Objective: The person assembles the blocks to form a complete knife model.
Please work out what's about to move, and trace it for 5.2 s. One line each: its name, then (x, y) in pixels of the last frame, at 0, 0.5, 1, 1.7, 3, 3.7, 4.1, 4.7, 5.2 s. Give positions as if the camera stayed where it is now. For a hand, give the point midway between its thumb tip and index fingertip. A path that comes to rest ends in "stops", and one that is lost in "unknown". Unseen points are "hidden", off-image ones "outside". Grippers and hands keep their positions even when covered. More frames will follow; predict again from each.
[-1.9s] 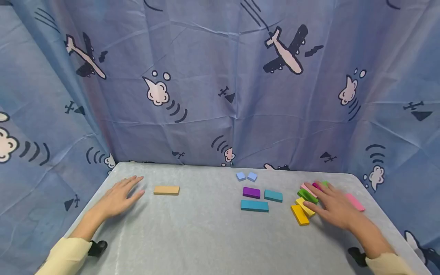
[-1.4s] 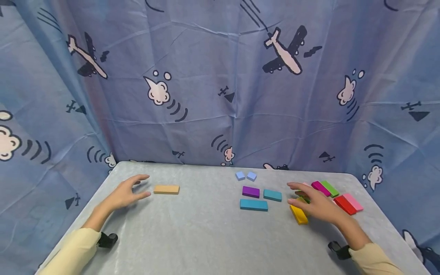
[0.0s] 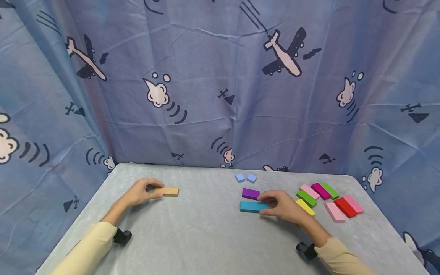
long cyan block: (254, 206) (254, 206) (252, 207) (234, 199) (199, 196) (191, 194) stops
right hand: (265, 206) (261, 207) (260, 207) (242, 199) (208, 196) (199, 194) (198, 194) (197, 193) (208, 187)

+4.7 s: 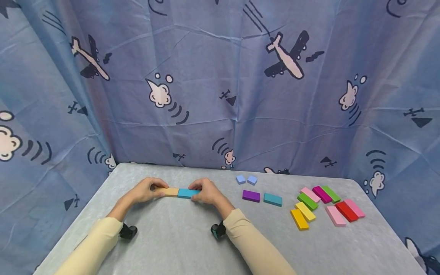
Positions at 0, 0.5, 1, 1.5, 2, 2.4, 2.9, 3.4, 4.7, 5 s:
purple block: (251, 196) (251, 196) (251, 196) (251, 196) (251, 195) (251, 195) (249, 194) (241, 191) (218, 195) (213, 196)
right hand: (198, 194) (209, 189) (230, 185) (247, 187) (250, 193) (252, 194) (250, 192) (243, 190) (220, 193) (215, 195)

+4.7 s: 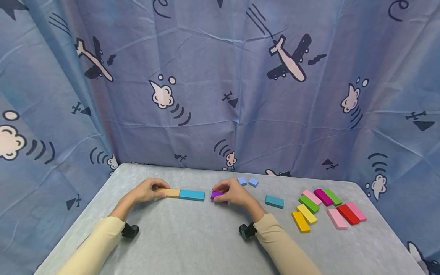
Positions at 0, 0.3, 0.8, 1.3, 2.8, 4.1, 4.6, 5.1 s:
short teal block: (274, 202) (274, 202) (274, 202) (274, 202) (274, 202) (273, 200) (268, 198) (260, 196)
right hand: (222, 195) (216, 196) (214, 197) (214, 197) (268, 191) (273, 199) (269, 196) (260, 194)

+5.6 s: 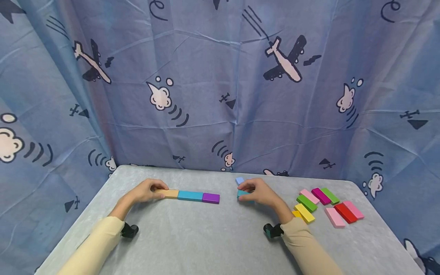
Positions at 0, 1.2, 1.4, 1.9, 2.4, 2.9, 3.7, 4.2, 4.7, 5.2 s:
short teal block: (245, 196) (228, 200) stops
right hand: (246, 194) (229, 199) (229, 200) (228, 200) (228, 200) (237, 199) (265, 199) (283, 200) (298, 210) (302, 219)

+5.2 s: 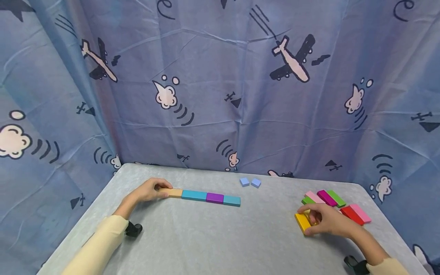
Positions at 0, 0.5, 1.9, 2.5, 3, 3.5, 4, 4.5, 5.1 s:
golden yellow block: (304, 223) (304, 223) (286, 212) (279, 209) (274, 205) (264, 203) (256, 202) (252, 201) (251, 202)
right hand: (307, 221) (307, 222) (292, 211) (285, 208) (275, 204) (265, 203) (258, 203) (255, 203) (254, 203)

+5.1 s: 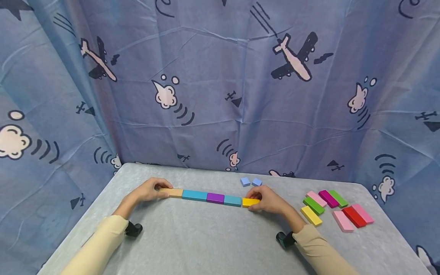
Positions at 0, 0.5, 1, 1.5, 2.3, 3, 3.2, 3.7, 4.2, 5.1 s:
pale yellow block: (311, 215) (311, 215) (311, 215) (311, 215) (311, 215) (311, 216) (311, 217) (307, 213) (297, 209) (272, 201)
right hand: (254, 204) (253, 203) (264, 200) (294, 199) (319, 214) (317, 216) (317, 216) (314, 212) (303, 207) (274, 201)

